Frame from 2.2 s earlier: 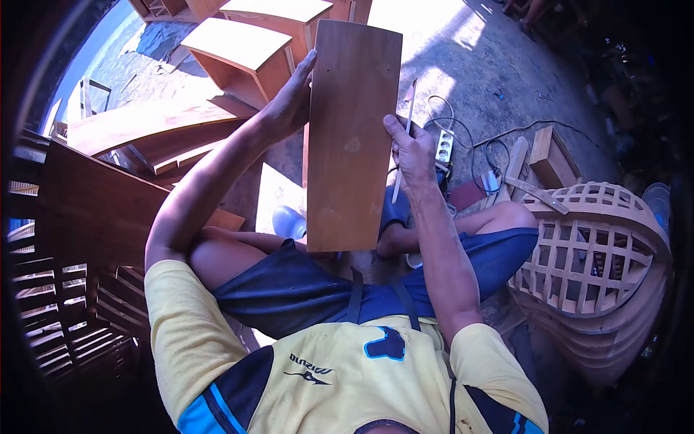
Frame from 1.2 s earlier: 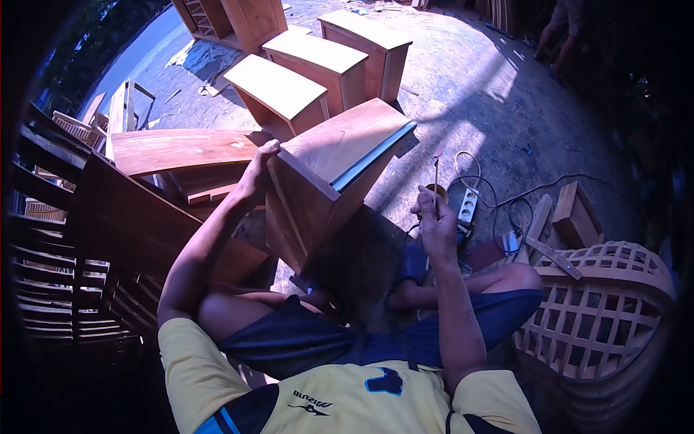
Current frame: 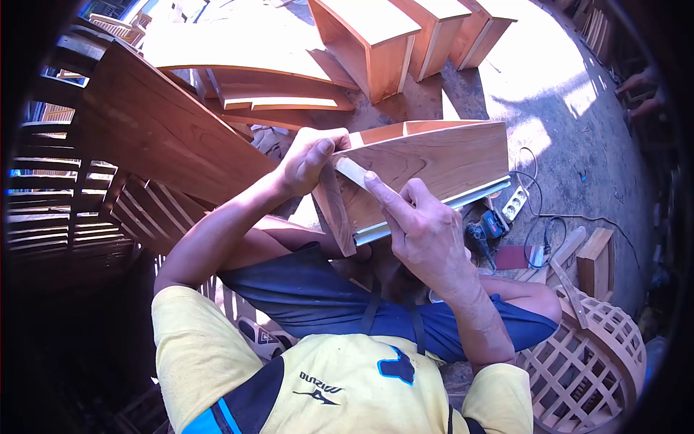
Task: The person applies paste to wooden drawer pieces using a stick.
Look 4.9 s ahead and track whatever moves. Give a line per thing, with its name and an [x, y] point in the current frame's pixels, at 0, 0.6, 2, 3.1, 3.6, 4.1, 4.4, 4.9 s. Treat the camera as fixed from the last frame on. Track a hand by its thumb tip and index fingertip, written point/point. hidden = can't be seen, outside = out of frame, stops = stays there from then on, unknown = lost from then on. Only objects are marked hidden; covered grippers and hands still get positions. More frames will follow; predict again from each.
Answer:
wooden drawer with metal slide rails: [418, 174] [390, 189] [408, 147] [409, 145] [392, 150] [397, 150] stops
flat wooden applicator stick: [374, 187] [374, 164] [497, 190] [488, 203] [363, 157] [376, 165] [375, 167] [365, 159]
left hand: [333, 140]/[340, 161] [335, 141]/[343, 160] [284, 96]/[308, 106] [312, 94]/[326, 123] [322, 111]/[331, 139] [323, 112]/[335, 139] [323, 113]/[332, 141] [325, 107]/[335, 137]
right hand: [388, 208]/[373, 177] [400, 177]/[384, 156] [496, 185]/[498, 187] [499, 211]/[490, 190] [398, 179]/[373, 154] [404, 186]/[379, 160] [404, 185]/[379, 160] [403, 180]/[379, 156]

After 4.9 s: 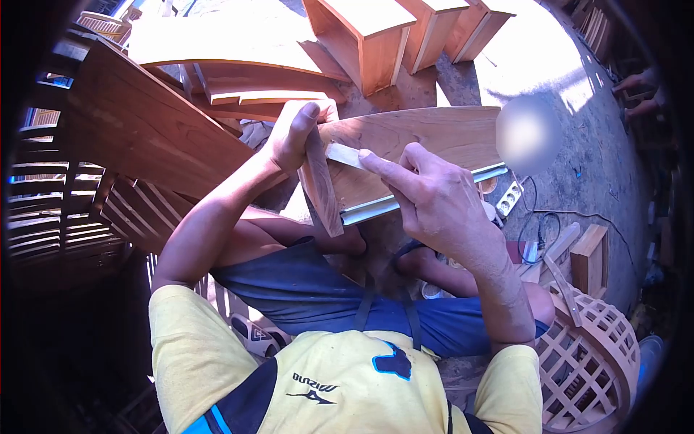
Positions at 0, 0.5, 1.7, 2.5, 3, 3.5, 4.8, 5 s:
wooden drawer with metal slide rails: [396, 146] [405, 151] [386, 147] [394, 147] [394, 150] [410, 147] [406, 143] [404, 142]
flat wooden applicator stick: [361, 159] [379, 173] [384, 180] [370, 186] [378, 190] [529, 161] [510, 138] [508, 128]
left hand: [319, 104]/[328, 134] [319, 105]/[327, 134] [314, 97]/[319, 120] [314, 96]/[322, 125] [318, 98]/[330, 127] [288, 104]/[298, 126] [280, 101]/[291, 128] [277, 101]/[289, 127]
right hand: [402, 182]/[376, 157] [413, 199]/[385, 159] [419, 192]/[380, 175] [416, 201]/[382, 174] [413, 204]/[383, 181] [526, 168]/[526, 148] [514, 145]/[511, 133] [515, 139]/[511, 127]

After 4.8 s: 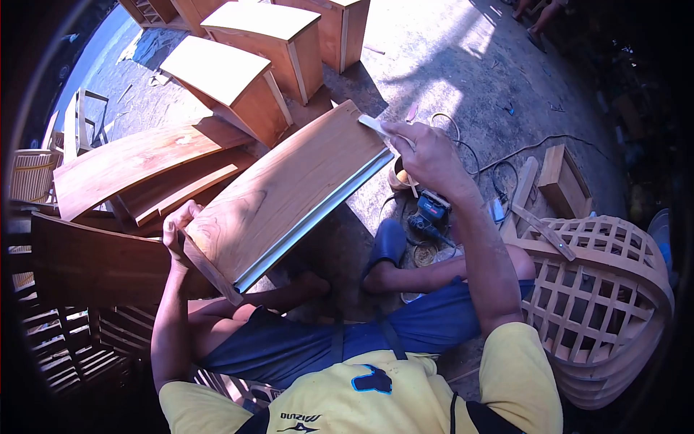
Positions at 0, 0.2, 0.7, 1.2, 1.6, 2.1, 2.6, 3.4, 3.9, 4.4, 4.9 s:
flat wooden applicator stick: [388, 132] [382, 123] [389, 138] [390, 135] [374, 119] [410, 138] [412, 125] [406, 118] [413, 123] [428, 116] [417, 135]
right hand: [394, 138]/[388, 126] [393, 130]/[386, 120] [398, 139]/[386, 127] [401, 144]/[396, 134] [388, 129]/[380, 118] [412, 148]/[399, 132] [416, 133]/[400, 122] [409, 124]/[392, 114] [412, 129]/[394, 120] [426, 127]/[412, 119] [418, 138]/[406, 126]

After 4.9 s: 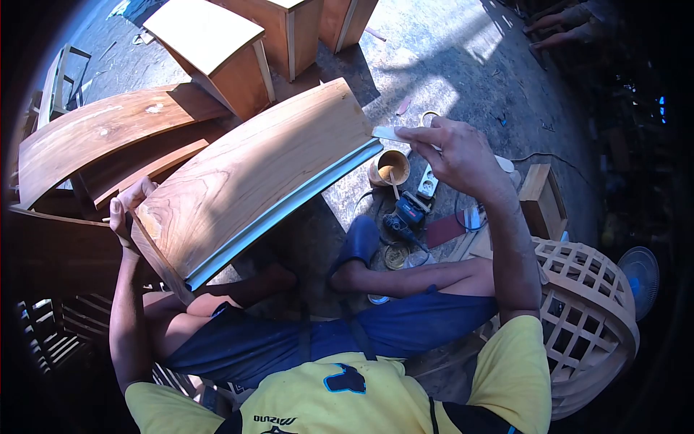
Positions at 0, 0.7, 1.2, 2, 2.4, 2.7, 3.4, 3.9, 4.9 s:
wooden drawer with metal slide rails: [258, 174] [255, 183] [225, 203] [213, 221] [217, 221] [222, 222] [247, 173] [298, 200] [340, 212]
flat wooden applicator stick: [418, 139] [414, 126] [255, 196] [167, 227] [165, 222] [165, 222] [396, 212] [384, 230] [474, 162]
left hand: [113, 199]/[146, 209] [116, 202]/[150, 210] [120, 203]/[162, 206] [138, 209]/[158, 205] [140, 210]/[161, 206] [159, 208]/[159, 204] [142, 129]/[177, 153] [337, 44]/[315, 103] [309, 234]/[330, 174]
right hand: [417, 143]/[406, 127] [417, 133]/[399, 122] [281, 198]/[246, 180] [191, 233]/[176, 219] [186, 228]/[172, 213] [185, 231]/[175, 214] [373, 211]/[370, 202] [356, 222]/[363, 200] [452, 151]/[437, 136]

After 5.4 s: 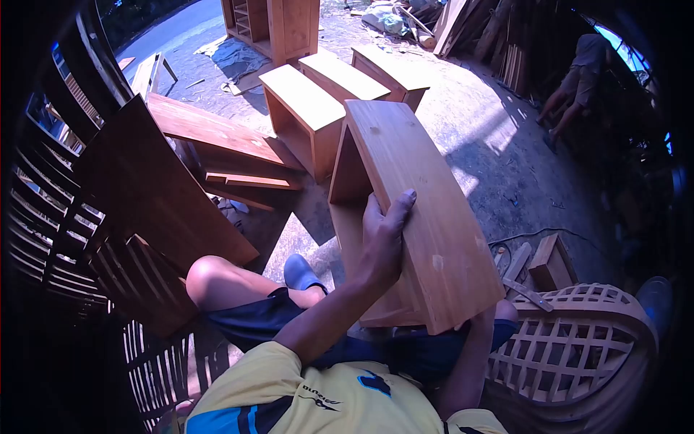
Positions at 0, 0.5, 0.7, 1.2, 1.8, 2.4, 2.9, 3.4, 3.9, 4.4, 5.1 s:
wooden drawer with metal slide rails: [410, 212] [374, 219] [365, 220] [371, 226] [366, 235] [375, 221] [369, 220] [336, 231] [340, 228] [355, 217] [351, 217]
flat wooden applicator stick: [465, 225] [460, 253] [460, 250] [459, 241] [458, 229] [458, 221] [464, 224] [429, 224] [428, 230] [460, 226] [429, 215]
left hand: [410, 191]/[402, 188] [345, 188]/[356, 180] [332, 193]/[342, 184] [296, 213]/[314, 201] [290, 224]/[307, 215] [318, 174]/[311, 146] [305, 187]/[298, 163] [247, 204]/[245, 217] [254, 196]/[256, 206] [285, 200]/[284, 167] [280, 201]/[277, 168]
right hand: [478, 259]/[470, 265] [433, 279]/[423, 282] [428, 278]/[427, 276] [469, 239]/[461, 250] [452, 220]/[450, 234] [455, 215]/[453, 226] [464, 225]/[468, 225] [428, 228]/[430, 228] [431, 232]/[431, 230] [462, 228]/[456, 220] [436, 229]/[432, 215]

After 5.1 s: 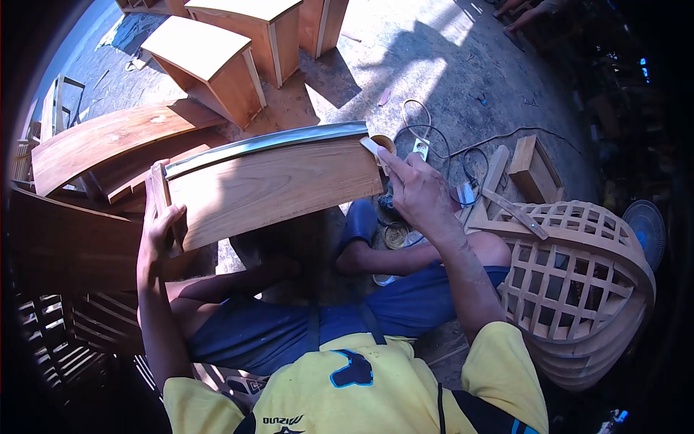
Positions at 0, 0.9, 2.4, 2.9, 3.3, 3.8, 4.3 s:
flat wooden applicator stick: [380, 154] [381, 151] [400, 172] [393, 175] [384, 174] [393, 178] [385, 169]
left hand: [174, 208]/[163, 160] [178, 211]/[166, 161] [177, 208]/[165, 162] [176, 205]/[167, 164] [170, 204]/[168, 185] [172, 204]/[164, 177] [174, 201]/[162, 168]
right hand: [393, 173]/[385, 153] [397, 172]/[389, 152] [410, 190]/[405, 170] [405, 189]/[399, 171] [401, 192]/[394, 174] [406, 188]/[398, 172] [406, 183]/[399, 167]

